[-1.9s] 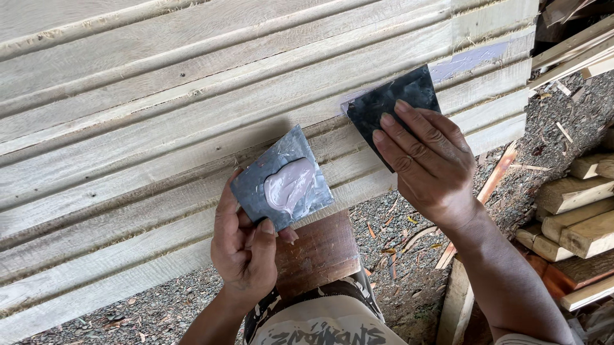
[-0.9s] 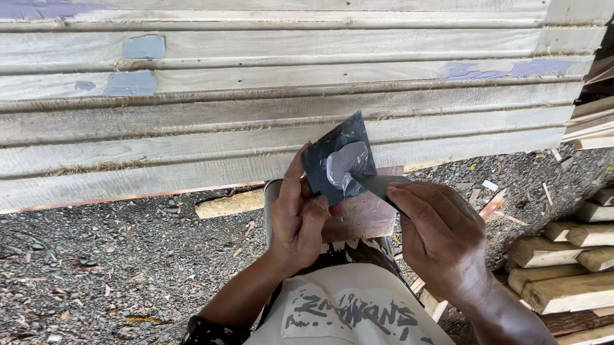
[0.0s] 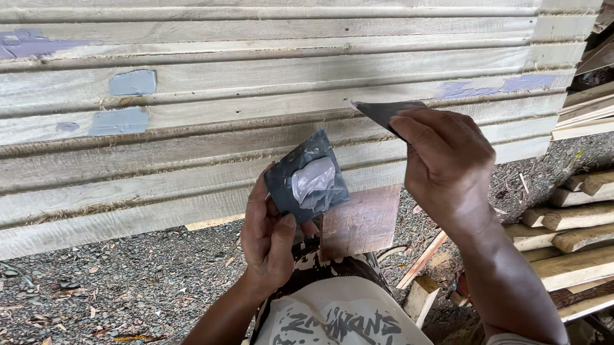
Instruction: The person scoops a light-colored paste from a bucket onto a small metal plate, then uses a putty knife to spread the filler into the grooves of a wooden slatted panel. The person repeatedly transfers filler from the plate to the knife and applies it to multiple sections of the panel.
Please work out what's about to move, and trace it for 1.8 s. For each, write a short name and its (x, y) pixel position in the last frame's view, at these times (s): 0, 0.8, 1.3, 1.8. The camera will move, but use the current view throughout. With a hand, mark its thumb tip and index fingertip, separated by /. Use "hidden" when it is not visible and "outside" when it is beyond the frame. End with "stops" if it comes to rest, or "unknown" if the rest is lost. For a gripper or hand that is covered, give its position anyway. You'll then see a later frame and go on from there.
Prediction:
square metal plate with a mound of lilac filler: (306, 178) (297, 172) stops
dark flat metal putty scraper: (389, 115) (382, 126) (419, 127) (407, 121)
left hand: (286, 218)/(270, 167) (275, 211)/(260, 163) stops
right hand: (414, 127)/(397, 122) (379, 143)/(365, 138) (430, 149)/(409, 141) (406, 145)/(390, 137)

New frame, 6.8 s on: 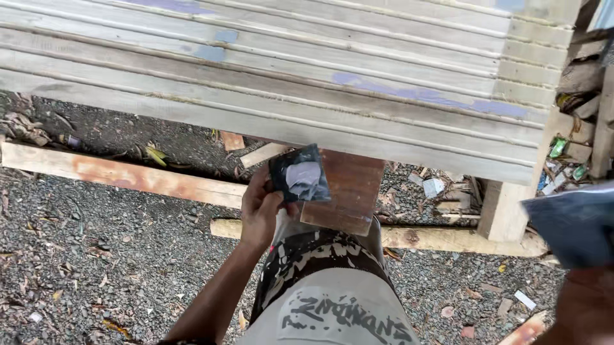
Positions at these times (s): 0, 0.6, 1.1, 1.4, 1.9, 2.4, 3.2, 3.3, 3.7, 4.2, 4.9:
square metal plate with a mound of lilac filler: (299, 174) (271, 95) (262, 105) (242, 111) (216, 119) (209, 123) (216, 106) (217, 104) (223, 100) (210, 108) (193, 100)
dark flat metal putty scraper: hidden (325, 116) (302, 126) (332, 128) (308, 134) (280, 111) (268, 124) (273, 108) (251, 103) (272, 72) (275, 72)
left hand: (276, 194)/(276, 165) (247, 123)/(251, 93) (236, 135)/(243, 101) (217, 140)/(220, 102) (189, 125)/(200, 97) (179, 125)/(197, 103) (189, 108)/(206, 84) (189, 107)/(207, 83) (196, 102)/(214, 80) (187, 112)/(200, 91) (169, 105)/(183, 87)

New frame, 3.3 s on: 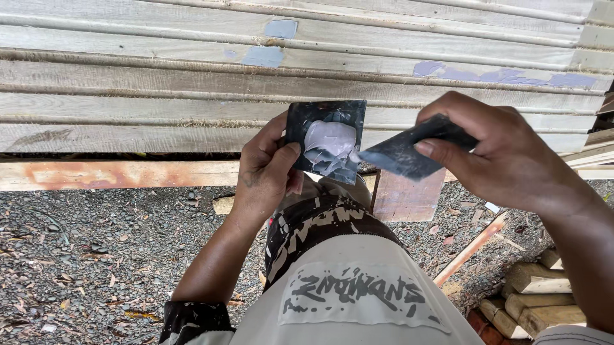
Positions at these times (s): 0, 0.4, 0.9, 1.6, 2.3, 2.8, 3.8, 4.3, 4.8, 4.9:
square metal plate with a mound of lilac filler: (326, 140) (331, 133) (297, 135) (269, 124) (273, 129) (269, 129) (311, 136) (308, 138) (308, 139) (309, 134)
dark flat metal putty scraper: (414, 149) (384, 143) (399, 98) (376, 83) (394, 78) (376, 79) (479, 26) (477, 28) (463, 32) (473, 35)
left hand: (293, 148)/(304, 112) (299, 140)/(311, 106) (271, 144)/(277, 112) (243, 136)/(252, 108) (244, 140)/(254, 112) (243, 140)/(251, 113) (286, 147)/(294, 123) (283, 147)/(288, 123) stops
right hand: (417, 152)/(414, 139) (409, 156)/(398, 157) (419, 107)/(414, 89) (375, 97)/(359, 91) (388, 99)/(371, 95) (375, 94)/(357, 91) (490, 47)/(475, 32) (468, 44)/(455, 38) (459, 56)/(447, 45) (470, 56)/(458, 45)

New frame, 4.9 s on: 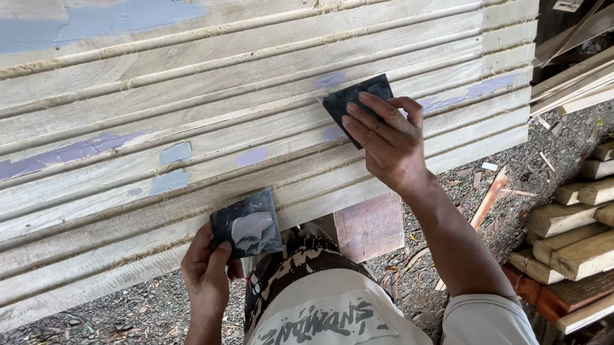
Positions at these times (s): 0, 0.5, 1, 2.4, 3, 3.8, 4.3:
square metal plate with a mound of lilac filler: (247, 224) (270, 227) (293, 217) (298, 200) stops
dark flat metal putty scraper: (358, 107) (319, 235) (334, 241) (377, 98) (405, 82) (391, 83) (382, 94)
left hand: (224, 247)/(222, 220) (242, 248)/(248, 214) (263, 237)/(269, 200) (270, 219)/(278, 187) stops
right hand: (363, 124)/(346, 121) (341, 238)/(334, 234) (355, 245)/(344, 247) (381, 108)/(363, 110) (412, 97)/(391, 98) (398, 101)/(377, 102) (385, 108)/(368, 110)

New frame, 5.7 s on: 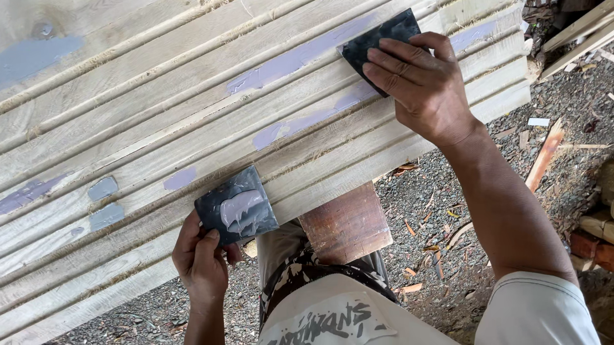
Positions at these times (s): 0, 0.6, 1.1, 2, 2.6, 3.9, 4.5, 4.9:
square metal plate with a mound of lilac filler: (236, 206) (234, 232) (218, 248) (201, 232) (198, 235) (201, 234) (170, 248) (154, 251)
dark flat metal putty scraper: (382, 50) (270, 232) (239, 267) (183, 131) (187, 127) (225, 128) (192, 151) (178, 156)
left hand: (212, 239)/(211, 204) (219, 263)/(210, 225) (202, 276)/(196, 237) (186, 266)/(179, 224) (182, 267)/(178, 228) (182, 267)/(179, 229) (155, 284)/(148, 248) (141, 289)/(136, 253)
right hand: (389, 65)/(368, 72) (300, 237)/(281, 234) (264, 275)/(243, 276) (209, 130)/(191, 133) (204, 137)/(186, 137) (236, 141)/(219, 140) (204, 160)/(185, 160) (191, 165)/(170, 165)

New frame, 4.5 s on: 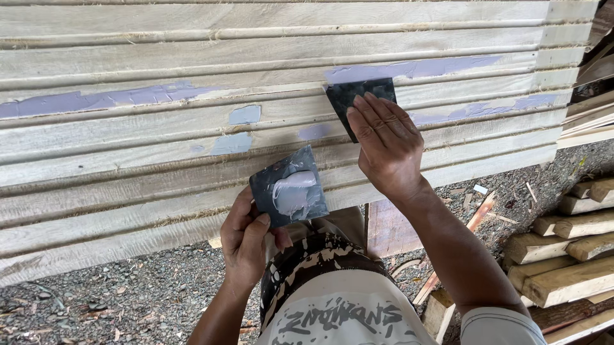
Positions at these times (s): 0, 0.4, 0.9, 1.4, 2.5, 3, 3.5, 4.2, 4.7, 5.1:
square metal plate with a mound of lilac filler: (289, 188) (272, 186) (264, 182) (222, 195) (222, 197) (226, 203) (208, 216) (210, 220) (221, 216) (232, 208)
dark flat metal putty scraper: (361, 105) (351, 105) (323, 105) (301, 116) (306, 183) (276, 224) (323, 198) (301, 192) (312, 186) (310, 209)
left hand: (261, 219)/(266, 181) (245, 219)/(251, 182) (235, 215)/(241, 178) (196, 228)/(197, 188) (199, 235)/(193, 194) (209, 244)/(199, 207) (190, 259)/(174, 217) (180, 265)/(169, 211) (190, 259)/(180, 206) (204, 251)/(197, 198)
right hand: (366, 117)/(350, 111) (356, 117)/(339, 110) (330, 122)/(312, 115) (306, 131)/(288, 121) (322, 196)/(318, 178) (305, 249)/(279, 249) (341, 217)/(319, 211) (300, 180)/(296, 164) (317, 176)/(314, 160) (311, 200)/(310, 186)

